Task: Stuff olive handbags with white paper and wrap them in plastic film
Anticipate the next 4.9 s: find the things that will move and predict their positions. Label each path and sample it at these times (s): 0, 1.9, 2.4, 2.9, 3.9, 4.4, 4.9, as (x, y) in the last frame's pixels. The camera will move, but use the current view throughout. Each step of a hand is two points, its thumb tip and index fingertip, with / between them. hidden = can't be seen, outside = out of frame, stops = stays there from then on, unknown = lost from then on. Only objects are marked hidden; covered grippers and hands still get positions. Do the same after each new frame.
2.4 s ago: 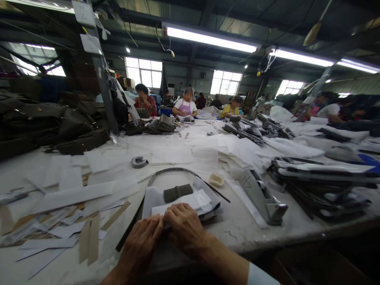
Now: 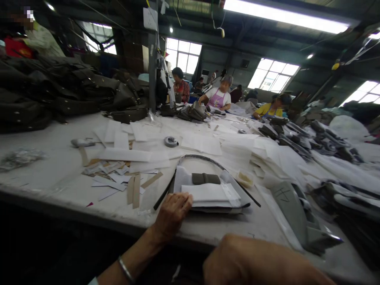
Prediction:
olive handbag in white wrapping: (209, 190) (204, 174) (195, 166) (203, 184) (211, 192) stops
strip of clear tape: hidden (166, 198) (158, 197) (179, 207) (185, 235) (193, 236) (192, 237)
left hand: (187, 204)/(193, 198) (170, 196)/(169, 181) (159, 195)/(159, 178) (170, 200)/(177, 185) (184, 208)/(194, 198) (184, 207)/(194, 200) (185, 214)/(194, 203)

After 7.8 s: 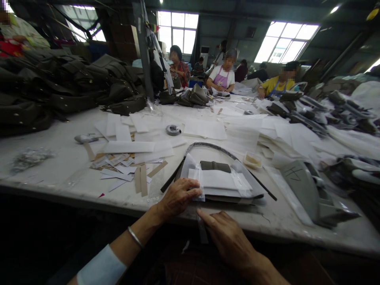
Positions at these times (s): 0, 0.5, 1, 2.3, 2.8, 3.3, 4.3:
strip of clear tape: (202, 226) (206, 206) (206, 214) (199, 207) (199, 192) (199, 206) (195, 185)
right hand: (211, 228)/(199, 214) (209, 205)/(207, 208) (212, 214)/(207, 218) (205, 213)/(198, 216) (207, 192)/(197, 191) (208, 209)/(197, 210) (197, 178)/(198, 182)

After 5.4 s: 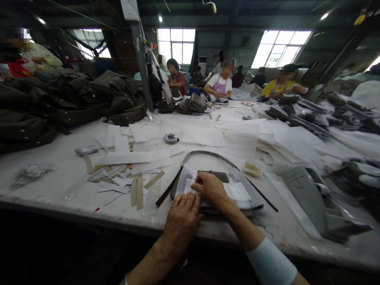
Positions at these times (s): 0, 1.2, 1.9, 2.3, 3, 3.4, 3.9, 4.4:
olive handbag in white wrapping: (217, 188) hidden (212, 188) (209, 192) (208, 194) (209, 195) (211, 189) (210, 190)
strip of clear tape: hidden (348, 217) (327, 234) (195, 188) (187, 192) (190, 192) (194, 187) (196, 184)
right hand: (194, 185)/(195, 186) (363, 204)/(364, 213) (332, 236)/(335, 241) (203, 196)/(204, 198) (188, 189)/(193, 191) (188, 186)/(188, 190) (192, 182)/(190, 176) (196, 173)/(194, 169)

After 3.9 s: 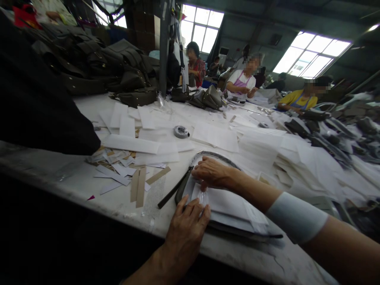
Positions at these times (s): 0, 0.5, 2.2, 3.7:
left hand: (203, 219)/(211, 208) (206, 219)/(212, 209) (198, 212)/(208, 207) (186, 181)/(185, 172)
right hand: (202, 187)/(200, 180) (206, 177)/(205, 173) (202, 186)/(201, 174) (204, 182)/(202, 175)

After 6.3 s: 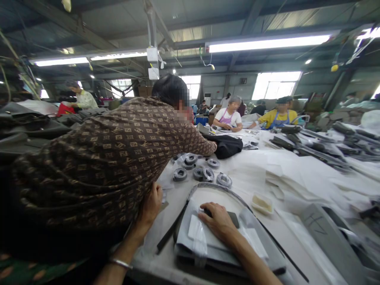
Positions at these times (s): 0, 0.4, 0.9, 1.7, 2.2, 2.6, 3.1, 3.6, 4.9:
olive handbag in white wrapping: (221, 234) (221, 234) (221, 234) (225, 237) (225, 237) (225, 237) (225, 237) (225, 237) (230, 243)
thin rubber band: hidden hidden (180, 206) (203, 218) (199, 233) (200, 232) (204, 238) (219, 242) hidden
left hand: (159, 188)/(161, 191) (163, 193)/(164, 195) (178, 206)/(181, 210) (203, 220)/(203, 216) (188, 216)/(190, 223) (189, 221)/(194, 224) (213, 259)/(211, 227) (220, 249)/(227, 262) (190, 198)/(192, 202)
right hand: (201, 215)/(199, 210) (201, 214)/(199, 209) (204, 205)/(202, 200) (201, 220)/(201, 226) (212, 221)/(209, 233) (204, 240)/(213, 255) (209, 241)/(211, 240) (227, 205)/(225, 217) (192, 197)/(198, 199)

